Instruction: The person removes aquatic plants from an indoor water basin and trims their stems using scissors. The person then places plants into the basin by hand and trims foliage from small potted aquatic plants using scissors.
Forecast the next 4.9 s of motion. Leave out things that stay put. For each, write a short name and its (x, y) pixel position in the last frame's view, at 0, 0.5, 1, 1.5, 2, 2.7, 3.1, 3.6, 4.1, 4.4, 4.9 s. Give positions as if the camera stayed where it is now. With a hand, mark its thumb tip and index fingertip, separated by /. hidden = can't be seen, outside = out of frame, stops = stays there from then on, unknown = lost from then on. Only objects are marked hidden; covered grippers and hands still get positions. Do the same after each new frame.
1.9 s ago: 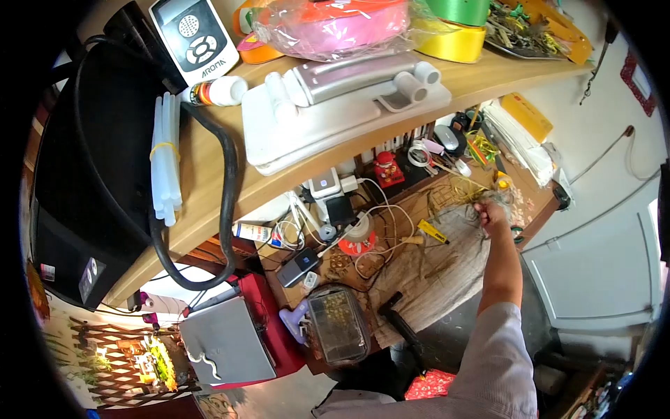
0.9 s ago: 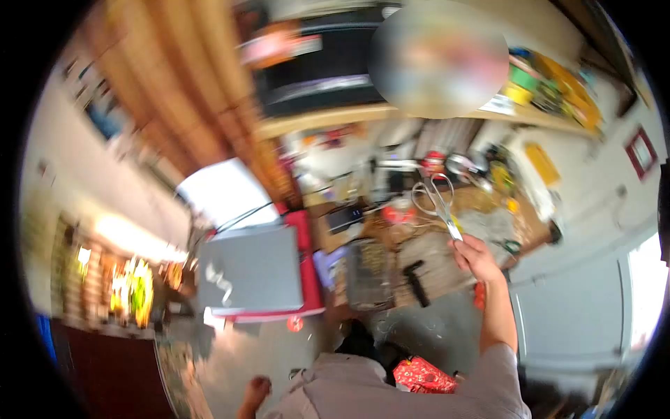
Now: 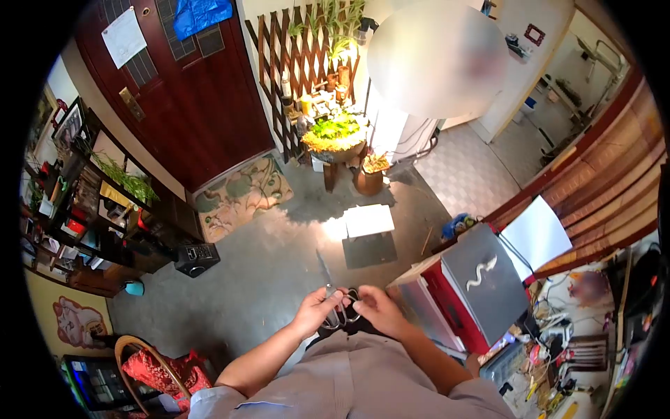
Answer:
large metal scissors: (331, 293) (362, 237) (368, 263) (368, 236) (365, 211) (347, 179) (350, 187) (335, 172) (291, 222) (291, 226) (295, 226)
left hand: (339, 293)/(346, 294) (369, 227)/(371, 237) (300, 244)/(294, 251) (268, 262)/(267, 264) (246, 217)/(246, 218) (248, 206)/(249, 211) (244, 183)/(244, 190) (253, 184)/(250, 190) (265, 196)/(261, 204) (267, 205)/(264, 216) (266, 217)/(264, 226)
right hand: (357, 301)/(357, 291) (372, 247)/(364, 257) (359, 264)/(363, 265) (361, 243)/(360, 246) (358, 219)/(355, 223) (339, 179)/(337, 187) (344, 184)/(341, 186) (331, 166)/(328, 168) (287, 217)/(289, 227) (286, 218)/(284, 228) (290, 217)/(289, 230)

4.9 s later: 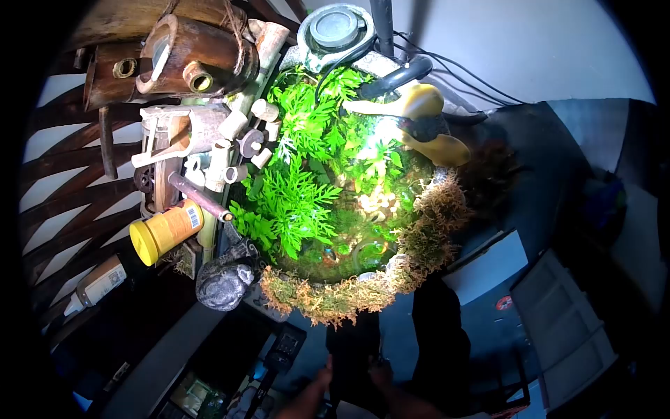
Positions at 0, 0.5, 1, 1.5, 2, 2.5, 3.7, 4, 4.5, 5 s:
large metal scissors: (380, 356) (337, 348) (316, 350) (312, 349) (308, 348) (302, 341) (293, 327) (300, 317) (277, 305) (284, 318)
small white wooden stool: (486, 269) (486, 269) (485, 268) (473, 315) (380, 319) (371, 322) hidden hidden hidden hidden
left hand: (333, 359)/(339, 365) (344, 344)/(344, 342) (321, 341)/(325, 336) (316, 342)/(320, 336) (306, 333)/(304, 329) (293, 321)/(287, 312) (290, 321)/(283, 317) (290, 311)/(288, 306) (272, 300)/(285, 294) (272, 321)/(282, 309)
right hand: (366, 357)/(375, 363) (343, 359)/(349, 351) (475, 265)/(477, 241) (471, 308)/(482, 301) (413, 315)/(419, 310) (407, 300)/(414, 296) (425, 262)/(428, 258) (447, 286)/(448, 280) (501, 299)/(517, 283) (501, 295)/(515, 280)

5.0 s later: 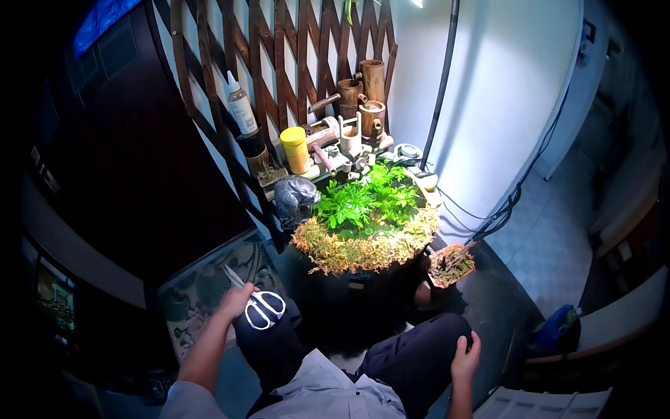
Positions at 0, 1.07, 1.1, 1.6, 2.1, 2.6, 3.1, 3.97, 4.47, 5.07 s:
large metal scissors: (254, 297) (256, 297) (255, 297) (251, 301) (347, 295) (508, 257) (511, 251) (502, 248) (506, 249) (508, 250)
left hand: (248, 285)/(256, 293) (256, 289)/(261, 291) (255, 289)/(261, 291) (256, 292)/(259, 295) (369, 295)/(373, 288) (367, 215)/(373, 207) (343, 198)/(341, 197) (333, 200)/(330, 192) (376, 208)/(375, 208) (330, 208)/(329, 206)
right hand: (461, 338)/(473, 333) (483, 361)/(480, 360) (485, 363)/(481, 362) outside (356, 314)/(364, 300) (485, 253)/(481, 253) (490, 247)/(485, 245) (481, 245)/(477, 246) (484, 246)/(480, 246) (486, 246)/(485, 246)

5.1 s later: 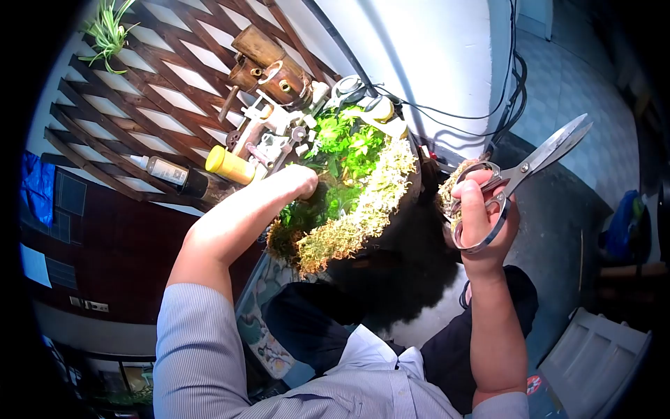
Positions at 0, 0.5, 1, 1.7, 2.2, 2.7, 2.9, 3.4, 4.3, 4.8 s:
large metal scissors: (515, 176) (516, 175) (505, 174) (492, 176) stops
left hand: (300, 193)/(296, 193) (303, 199)/(299, 196) (315, 187)/(312, 182) (308, 193)/(304, 189) (305, 190)/(303, 188) (300, 205)/(302, 204) (294, 207)/(297, 204) (297, 209)/(297, 205) (294, 208)/(295, 202) (298, 213)/(298, 206)
right hand: (470, 185)/(471, 183) (470, 187)/(472, 181) (463, 186)/(465, 184) (453, 191)/(454, 187) (452, 192)/(453, 188) (452, 192)/(451, 191) (454, 191)/(453, 190) (456, 191)/(457, 190) (449, 192)/(453, 189) (456, 191)/(457, 191)

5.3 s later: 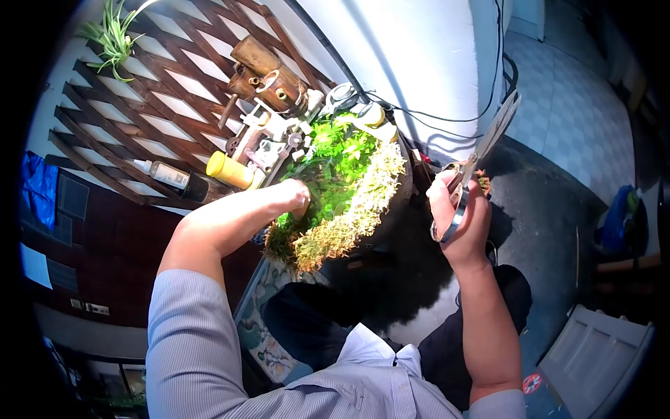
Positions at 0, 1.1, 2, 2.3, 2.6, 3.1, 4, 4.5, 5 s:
large metal scissors: (469, 169) (467, 171) (470, 175) (471, 177) (472, 180) (470, 179) (469, 190) (597, 314) (547, 339)
leafy aquatic plant in small black pot: hidden (302, 186) (244, 113) (225, 97) (222, 109) (229, 109) (330, 31) (645, 190) (600, 303)
left hand: (297, 211)/(293, 204) (289, 193)/(284, 156) (223, 106)/(209, 90) (201, 95)/(194, 79) (202, 106)/(201, 72) (207, 112)/(197, 72) (276, 1)/(278, 10) (631, 168)/(633, 169) (595, 277)/(606, 284)
right hand: (438, 185)/(440, 186) (438, 184)/(438, 188) (441, 187)/(441, 188) (441, 189)/(443, 190) (442, 192)/(445, 191) (441, 193)/(445, 190) (439, 217)/(450, 188) (587, 320)/(581, 312) (539, 347)/(529, 344)

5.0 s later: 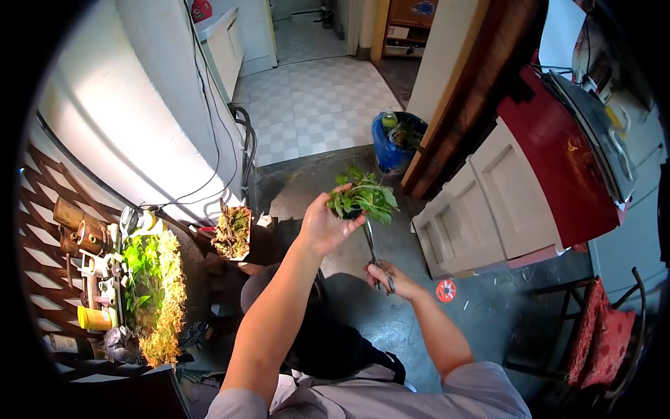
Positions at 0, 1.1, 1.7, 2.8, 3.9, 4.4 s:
large metal scissors: (374, 258) (402, 230) (385, 241) (352, 263) (350, 238) (372, 229)
leafy aquatic plant in small black pot: (359, 199) (351, 206) (339, 214) (319, 217) (321, 220) (324, 228)
left hand: (333, 192)/(351, 186) (319, 221)/(323, 201) (309, 211)/(315, 205) (295, 202)/(318, 215) (299, 209)/(319, 224) (305, 210)/(321, 225)
right hand: (369, 267)/(368, 274) (388, 239)/(403, 232) (380, 245)/(380, 256) (354, 265)/(342, 279) (354, 233)/(341, 253) (367, 231)/(365, 245)

